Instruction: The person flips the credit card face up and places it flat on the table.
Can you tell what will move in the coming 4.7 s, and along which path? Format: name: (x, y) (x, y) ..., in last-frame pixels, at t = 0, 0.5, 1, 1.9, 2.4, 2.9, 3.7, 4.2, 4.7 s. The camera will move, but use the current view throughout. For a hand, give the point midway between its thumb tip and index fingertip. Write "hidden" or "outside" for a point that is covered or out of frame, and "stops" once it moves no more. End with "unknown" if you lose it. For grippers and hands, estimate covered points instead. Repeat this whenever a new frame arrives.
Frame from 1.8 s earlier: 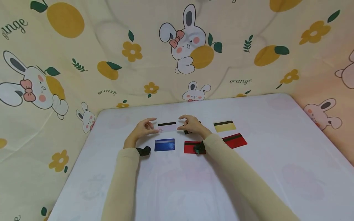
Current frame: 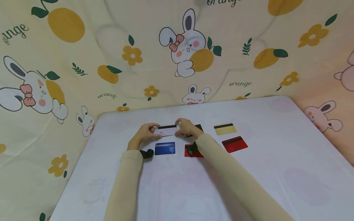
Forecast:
pale pink credit card: (168, 130) (168, 130) (168, 130) (169, 130) (168, 130) (167, 130) (165, 128) (165, 125) (164, 123)
left hand: (165, 131) (165, 130) (165, 131) (165, 132) (170, 130) (174, 129) (171, 127) (169, 122) (166, 119)

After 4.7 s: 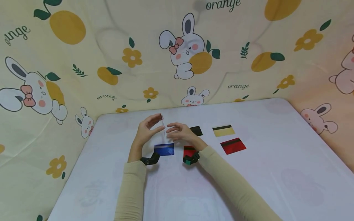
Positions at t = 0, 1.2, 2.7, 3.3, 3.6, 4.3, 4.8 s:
pale pink credit card: (163, 124) (162, 124) (165, 128) (166, 129) (166, 130) (165, 131) (166, 133)
left hand: (165, 121) (163, 120) (162, 124) (161, 126) (161, 128) (160, 131) (161, 134)
right hand: (171, 131) (169, 132) (175, 132) stops

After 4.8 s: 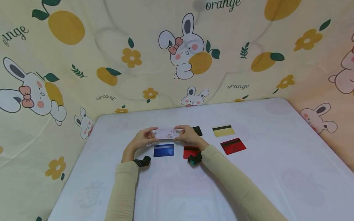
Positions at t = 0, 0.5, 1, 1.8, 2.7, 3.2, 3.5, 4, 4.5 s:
left hand: (161, 134) (162, 136) (163, 136) (163, 137) (162, 138) (162, 139) (161, 142) (160, 149) (160, 152)
right hand: (177, 134) (178, 135) (178, 135) (178, 136) (178, 137) (178, 139) (177, 143) (176, 149) (175, 151)

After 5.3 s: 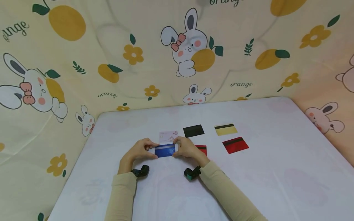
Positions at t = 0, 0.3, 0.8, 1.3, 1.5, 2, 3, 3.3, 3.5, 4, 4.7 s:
blue VIP credit card: (165, 150) (165, 151) (165, 151) (165, 149) (166, 147) (166, 145) (166, 143) stops
left hand: (161, 152) (162, 151) (161, 152) (162, 149) (162, 148) (163, 147) (165, 143) (170, 142) (173, 143) stops
right hand: (176, 150) (177, 150) (177, 150) (177, 149) (178, 148) (178, 146) (177, 143) stops

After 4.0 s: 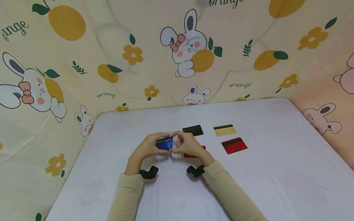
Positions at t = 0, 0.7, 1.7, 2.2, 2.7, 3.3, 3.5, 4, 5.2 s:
blue VIP credit card: (164, 144) (164, 142) (166, 138) (168, 137) (167, 136) (166, 138) (166, 138) (166, 138) (166, 142)
left hand: (173, 144) (172, 143) (171, 137) (171, 136) (170, 135) (168, 133) (168, 133) (166, 133) (161, 141)

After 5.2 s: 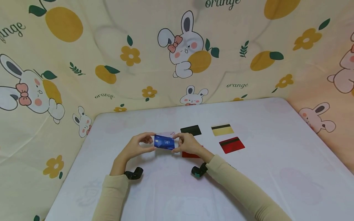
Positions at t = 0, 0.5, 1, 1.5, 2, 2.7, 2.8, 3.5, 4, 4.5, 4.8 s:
blue VIP credit card: (164, 142) (165, 145) (165, 147) (165, 150) (165, 151) stops
left hand: (159, 141) (159, 146) (158, 149) (160, 152) (159, 153) (159, 154) (159, 153) (158, 154) (158, 155) (161, 150) (166, 147)
right hand: (175, 145) (177, 146) (178, 147) (178, 150) (178, 151) (178, 152) (178, 152) (178, 152) (178, 152) (180, 149) (183, 146)

